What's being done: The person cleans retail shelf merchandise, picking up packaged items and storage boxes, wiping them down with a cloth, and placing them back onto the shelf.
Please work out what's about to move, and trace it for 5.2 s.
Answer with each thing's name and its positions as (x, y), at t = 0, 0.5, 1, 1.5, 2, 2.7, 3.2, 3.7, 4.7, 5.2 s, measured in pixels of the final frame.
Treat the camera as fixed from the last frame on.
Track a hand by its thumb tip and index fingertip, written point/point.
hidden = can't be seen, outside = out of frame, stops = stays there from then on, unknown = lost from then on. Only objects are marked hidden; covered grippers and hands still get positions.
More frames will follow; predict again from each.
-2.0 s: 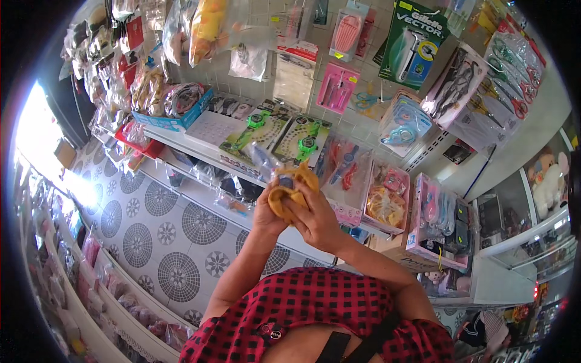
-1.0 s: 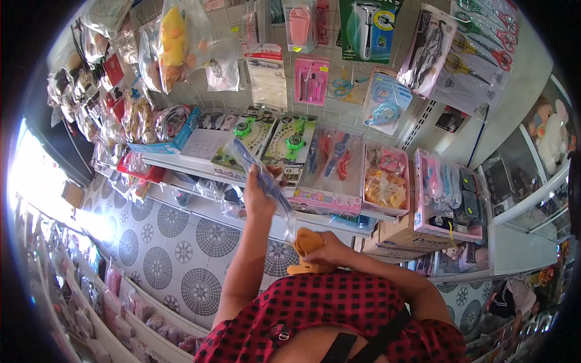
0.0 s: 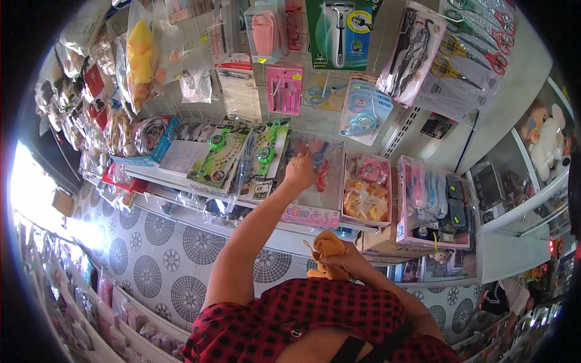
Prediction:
yellow-orange cloth: (328, 254) (344, 253) (345, 244) (326, 210) (318, 217) (322, 213) (287, 224) (290, 251) (325, 219) (357, 247)
blue watch in clear sleeve: (319, 156) (318, 158) (317, 164) (308, 209) (301, 223) (302, 224) (280, 201) (261, 206) (293, 231) (253, 153)
left hand: (314, 168)/(308, 155) (313, 169)/(308, 164) (313, 175)/(313, 159) (310, 224)/(312, 211) (304, 236)/(306, 228) (303, 235)/(305, 234) (268, 207)/(290, 205) (249, 193)/(262, 189) (299, 235)/(301, 225) (257, 151)/(253, 148)
right hand: (323, 262)/(320, 250) (345, 245)/(337, 245) (346, 238)/(341, 230) (324, 212)/(322, 196) (315, 200)/(317, 187) (319, 192)/(323, 183) (288, 226)/(287, 214) (286, 256)/(285, 247) (334, 191)/(335, 185) (380, 221)/(381, 213)

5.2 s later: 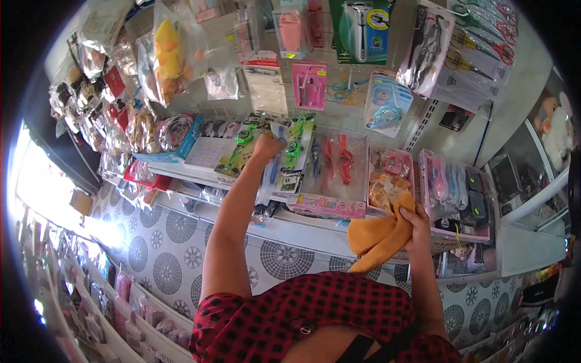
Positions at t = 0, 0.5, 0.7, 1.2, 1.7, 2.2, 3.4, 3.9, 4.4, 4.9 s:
yellow-orange cloth: (383, 236) (402, 239) (398, 239) (398, 241) (395, 244) (396, 249) (346, 214) (357, 210) (353, 198) (311, 223)
blue watch in clear sleeve: (315, 158) (315, 158) (315, 158) (315, 158) (319, 150) (319, 152) (331, 239) (335, 220) (301, 198) (296, 216)
left hand: (283, 146)/(278, 143) (306, 145)/(302, 132) (327, 168)/(325, 153) (335, 171)/(320, 157) (332, 162)/(320, 158) (329, 156)/(315, 155) (341, 224)/(341, 204) (333, 231)/(336, 209) (305, 209)/(302, 192) (298, 221)/(286, 188)
right hand: (405, 209)/(405, 202) (418, 221)/(420, 215) (416, 220)/(418, 214) (412, 224)/(414, 218) (407, 228)/(409, 224) (407, 235)/(410, 231) (342, 211)/(346, 196) (363, 184)/(365, 177) (375, 166)/(371, 161) (310, 204)/(310, 192)

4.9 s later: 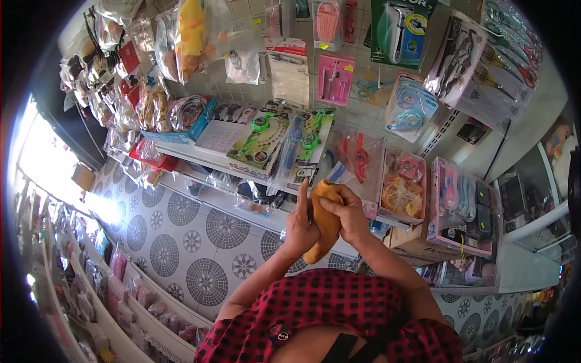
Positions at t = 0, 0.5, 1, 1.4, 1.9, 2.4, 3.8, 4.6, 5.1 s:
yellow-orange cloth: (325, 220) (349, 200) (337, 216) (360, 195) (334, 218) (353, 222) (353, 256) (367, 253) (383, 231)
blue watch in clear sleeve: (311, 211) (331, 208) (324, 213) (309, 183) (311, 173) (290, 179) (300, 125) (297, 137) (297, 137)
red watch in sleeve with yellow tag: (343, 151) (343, 151) (343, 151) (343, 151) (343, 151) (343, 151) (343, 151) (337, 153) (356, 172)
left hand: (311, 215)/(303, 180) (328, 227)/(316, 191) (329, 221)/(332, 220) (307, 194)/(320, 186) (305, 186)/(324, 176) (278, 177)/(293, 169) (311, 135)/(304, 121) (340, 165)/(339, 164) (340, 194)/(342, 186)
right hand: (326, 200)/(326, 188) (349, 183)/(353, 175) (332, 200)/(334, 186) (366, 178)/(369, 168) (326, 224)/(338, 197) (347, 221)/(348, 201) (350, 262)/(349, 249) (366, 259)/(366, 249) (391, 215)/(390, 205)

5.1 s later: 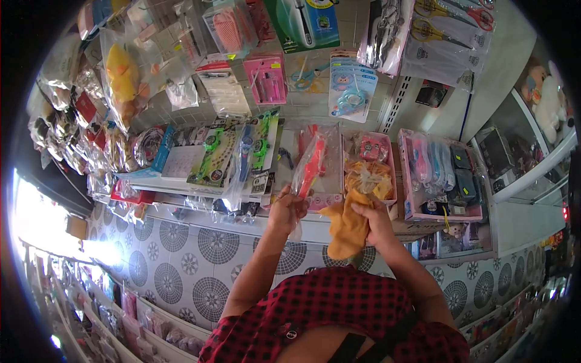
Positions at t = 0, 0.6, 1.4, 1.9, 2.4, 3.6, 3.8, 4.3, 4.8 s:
yellow-orange cloth: (349, 223) (308, 220) (323, 197) (301, 221) (298, 230) (285, 218) (282, 231) (290, 232) (300, 243)
red watch in sleeve with yellow tag: (311, 168) (293, 208) (276, 198) (288, 212) (286, 220) (250, 199) (242, 201) (235, 187) (246, 151)
left hand: (298, 195)/(299, 185) (294, 220)/(296, 209) (261, 221)/(273, 234) (282, 220)/(290, 239) (269, 194)/(287, 189) (239, 178)/(247, 186) (234, 180)/(243, 188) (223, 172)/(230, 173) (248, 162)/(249, 147)
right hand: (353, 206)/(352, 195) (308, 197)/(308, 187) (333, 161)/(328, 156) (298, 206)/(293, 188) (288, 206)/(278, 193) (277, 224)/(272, 186) (272, 230)/(265, 207) (279, 228)/(279, 220) (290, 243)/(291, 233)

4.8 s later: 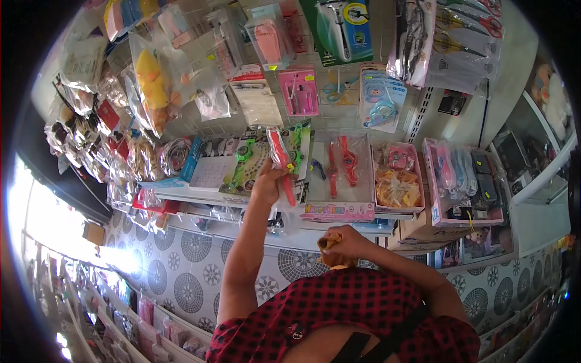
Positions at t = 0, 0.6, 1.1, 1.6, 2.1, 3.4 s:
yellow-orange cloth: (334, 251) (345, 255) (344, 256) (372, 253) (385, 247) (406, 200)
red watch in sleeve with yellow tag: (281, 162) (285, 149) (294, 149) stops
bunch of red watches in clear sleeves: (344, 162) (344, 162) (344, 162) (344, 162) (340, 159) (349, 187)
left hand: (283, 172)/(283, 158) (283, 151)/(271, 141) (307, 170)/(303, 160) (353, 173)/(336, 166) (340, 169)/(336, 164) (338, 213)/(337, 193)
right hand: (324, 252)/(325, 241) (337, 258)/(336, 250) (340, 266)/(336, 257) (372, 266)/(364, 253) (385, 258)/(375, 248) (406, 186)/(400, 172)

